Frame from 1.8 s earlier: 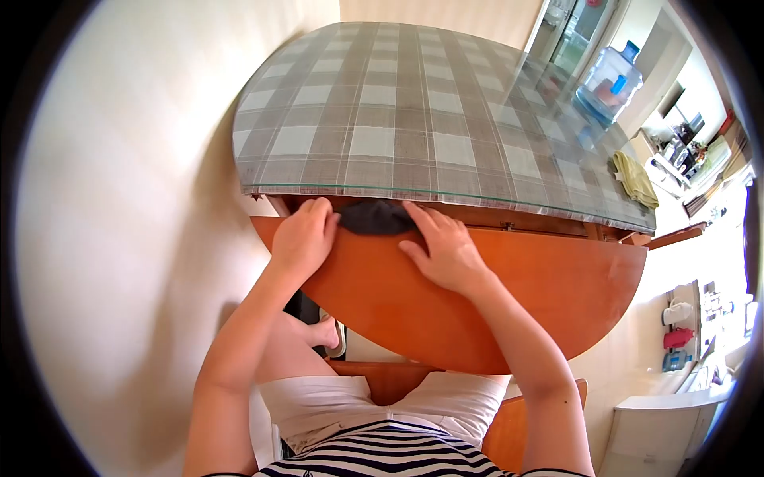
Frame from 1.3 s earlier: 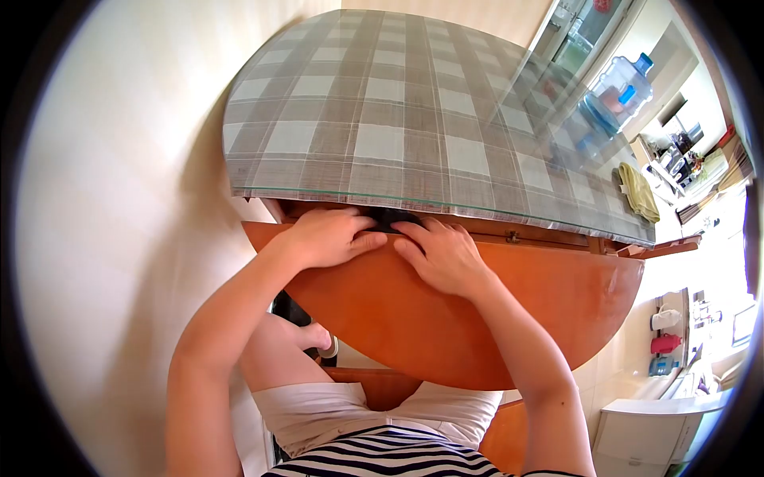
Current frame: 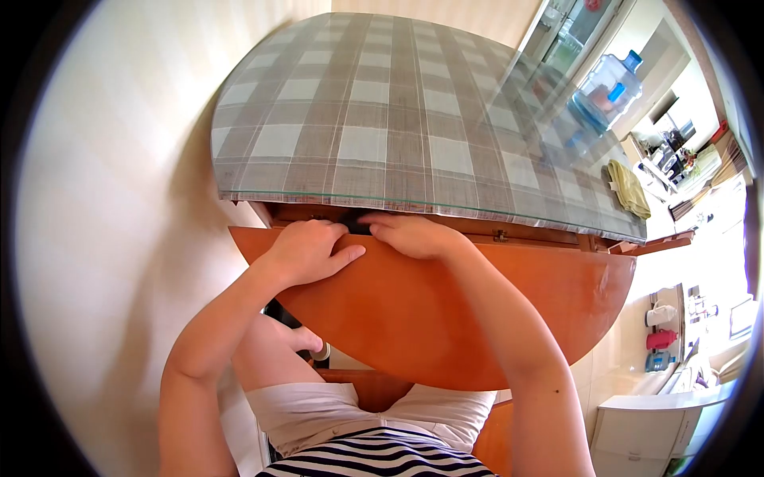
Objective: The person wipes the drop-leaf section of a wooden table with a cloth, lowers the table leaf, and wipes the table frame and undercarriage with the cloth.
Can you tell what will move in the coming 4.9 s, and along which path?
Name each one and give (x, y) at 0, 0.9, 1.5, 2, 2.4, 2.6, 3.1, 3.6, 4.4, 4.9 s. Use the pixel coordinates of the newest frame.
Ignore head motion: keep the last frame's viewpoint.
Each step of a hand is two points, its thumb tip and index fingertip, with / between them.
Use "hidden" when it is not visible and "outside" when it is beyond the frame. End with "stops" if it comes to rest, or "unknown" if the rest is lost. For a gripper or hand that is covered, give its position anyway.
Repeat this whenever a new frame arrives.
dark grey cloth with yellow underside: (356, 222) (367, 217) (366, 219) (367, 221) (386, 224) (470, 233) (387, 223) (363, 215) (384, 220) (385, 226)
left hand: (359, 251)/(339, 240) (352, 226)/(349, 213) (344, 231)/(344, 232) (344, 236)/(343, 237) (338, 237)/(335, 233) stops
right hand: (377, 227)/(368, 219) (364, 212)/(375, 200) (377, 236)/(377, 229) (388, 242)/(398, 227) (403, 235)/(428, 243) (498, 228)/(514, 243) (387, 260)/(386, 224) (350, 233)/(363, 223) (363, 247)/(387, 224) (374, 252)/(385, 237)

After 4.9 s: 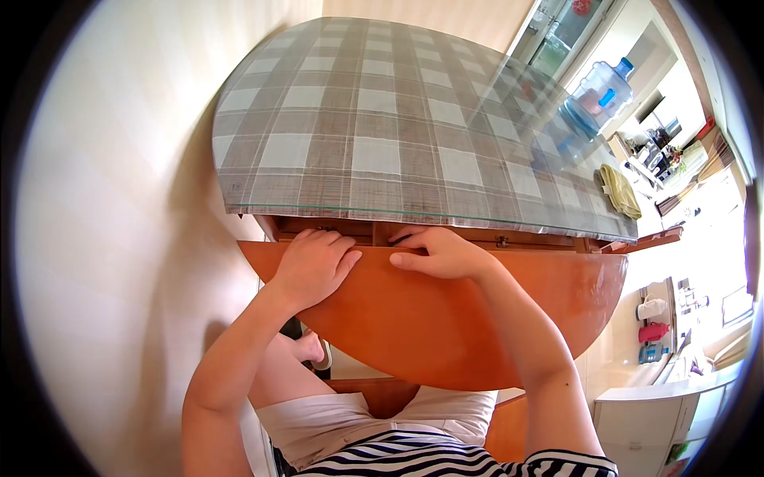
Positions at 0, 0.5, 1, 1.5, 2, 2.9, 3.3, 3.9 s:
dark grey cloth with yellow underside: (401, 238) (484, 246) (551, 312) (507, 350) (608, 292) (606, 293) (598, 302) (624, 273)
left hand: (355, 254)/(349, 246) (354, 255)/(354, 238) (438, 379)/(456, 352) (445, 370)/(452, 353) (507, 285)/(519, 270) (493, 291)/(504, 262) (505, 277)/(498, 246) (504, 273)/(494, 251)
right hand: (394, 264)/(398, 249) (514, 288)/(519, 256) (570, 305)/(587, 282) (496, 375)/(501, 356) (603, 300)/(608, 284) (601, 306)/(606, 287) (594, 316)/(598, 297) (624, 272)/(630, 269)

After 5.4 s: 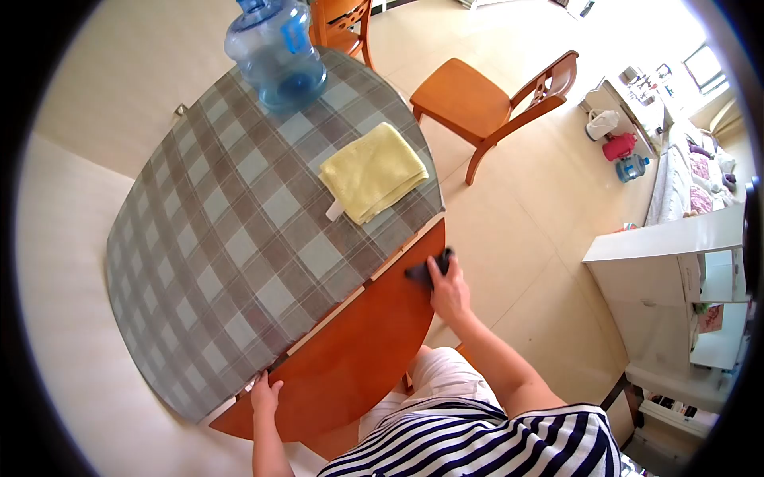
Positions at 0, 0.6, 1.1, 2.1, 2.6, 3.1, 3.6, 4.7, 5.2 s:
dark grey cloth with yellow underside: (429, 270) (433, 244) (571, 205) (621, 79) (584, 27) outside outside outside outside
left hand: (281, 384)/(263, 369) (284, 383)/(266, 371) (503, 263)/(495, 247) (602, 44)/(602, 44) (585, 23)/(583, 22) outside outside outside outside
right hand: (439, 284)/(433, 257) (447, 258)/(432, 237) (574, 212)/(570, 193) (621, 77)/(619, 76) (586, 27)/(580, 26) outside outside outside outside

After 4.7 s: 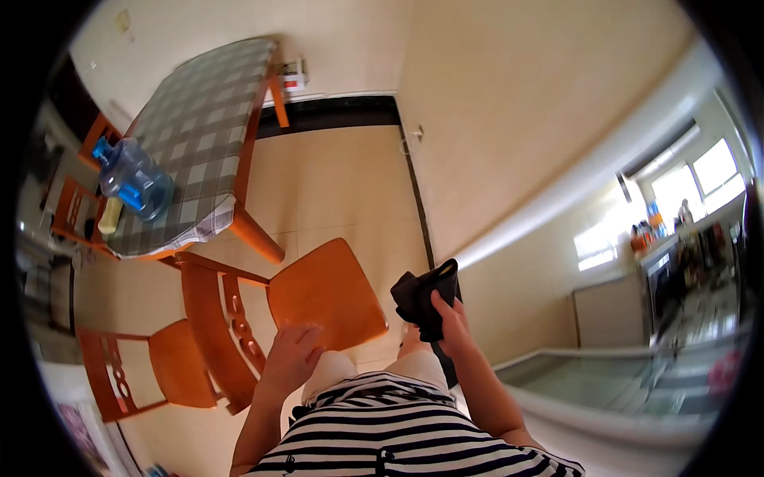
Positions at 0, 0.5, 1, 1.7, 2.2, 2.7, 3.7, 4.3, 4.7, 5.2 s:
dark grey cloth with yellow underside: (425, 298) (477, 222) (469, 168) (285, 105) (263, 127) (295, 125) (319, 132) (310, 125) (312, 134) (315, 135)
left hand: (322, 350)/(321, 331) (445, 216)/(444, 196) (392, 167)/(384, 154) (290, 88)/(277, 75) (264, 94)/(246, 107) (295, 95)/(274, 108) (321, 103)/(297, 109) (314, 97)/(289, 100) (317, 105)/(291, 108) (318, 107)/(294, 110)
right hand: (434, 292)/(424, 293) (475, 212)/(472, 212) (467, 148)/(465, 151) (291, 74)/(287, 88) (260, 99)/(259, 112) (259, 93)/(252, 109) (259, 96)/(252, 107) (254, 102)/(254, 109) stops

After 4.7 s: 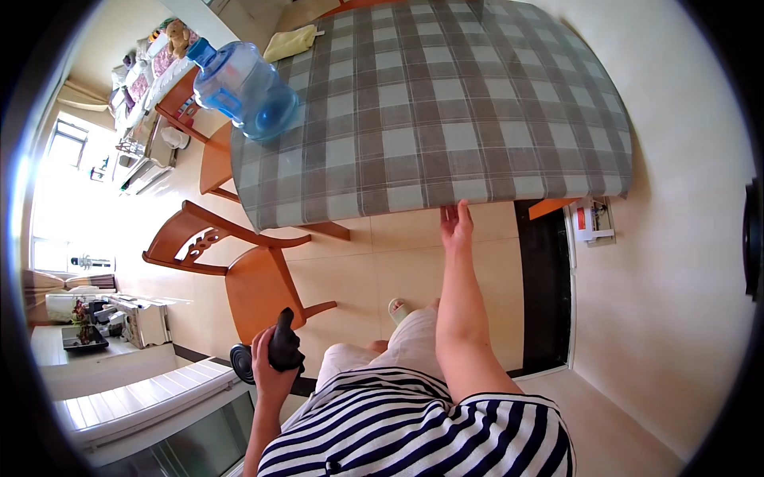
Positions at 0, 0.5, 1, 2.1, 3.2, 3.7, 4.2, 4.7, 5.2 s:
dark grey cloth with yellow underside: (284, 342) (285, 345) (295, 338) (351, 177) (351, 177) (351, 177) (351, 177) (323, 254) (323, 254)
wooden table leaf: hidden hidden hidden hidden (445, 231) (428, 232) (394, 233) (376, 233) (374, 234)
left hand: (297, 361)/(275, 330) (297, 362)/(275, 332) (307, 355)/(287, 325) (410, 209)/(430, 203) (424, 233)/(429, 229) (382, 251)/(386, 245) (360, 256)/(360, 248) (367, 252)/(365, 242) (369, 258)/(369, 249)
right hand: (462, 200)/(458, 198) (462, 199)/(458, 198) (466, 199)/(459, 197) (490, 201)/(468, 197) (487, 222)/(471, 221) (486, 229)/(471, 229) (374, 197)/(376, 181) (328, 249)/(315, 235) (327, 251)/(318, 245)

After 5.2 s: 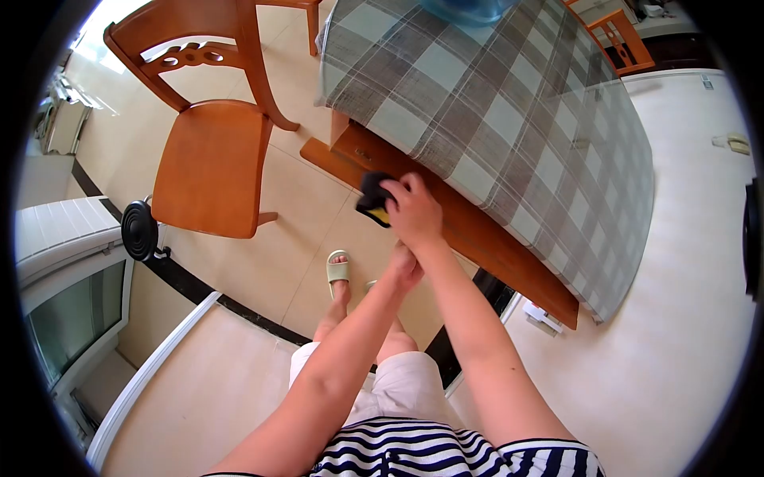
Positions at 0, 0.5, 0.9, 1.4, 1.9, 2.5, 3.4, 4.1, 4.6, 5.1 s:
dark grey cloth with yellow underside: (377, 198) (368, 191) (498, 272) (470, 250) (518, 285) (559, 315) (491, 260) (469, 244) (518, 299) (525, 294)
wooden table leaf: (451, 222) (446, 223) (452, 224) (484, 247) (490, 262) (490, 268) (493, 264) (490, 259) (482, 253) (474, 232)
left hand: (423, 241)/(428, 229) (422, 235)/(426, 230) (421, 249)/(415, 217) (420, 245)/(417, 213) (415, 242)/(410, 214) (411, 236)/(408, 214) (414, 235)/(414, 215) (417, 232)/(415, 217) (410, 218)/(415, 217) (411, 199)/(416, 196)
right hand: (390, 202)/(385, 186) (385, 196)/(380, 180) (505, 278)/(505, 264) (482, 260)/(481, 246) (522, 292)/(528, 282) (565, 320)/(567, 312) (490, 270)/(494, 261) (463, 259)/(471, 244) (519, 306)/(532, 298) (531, 304)/(536, 298)

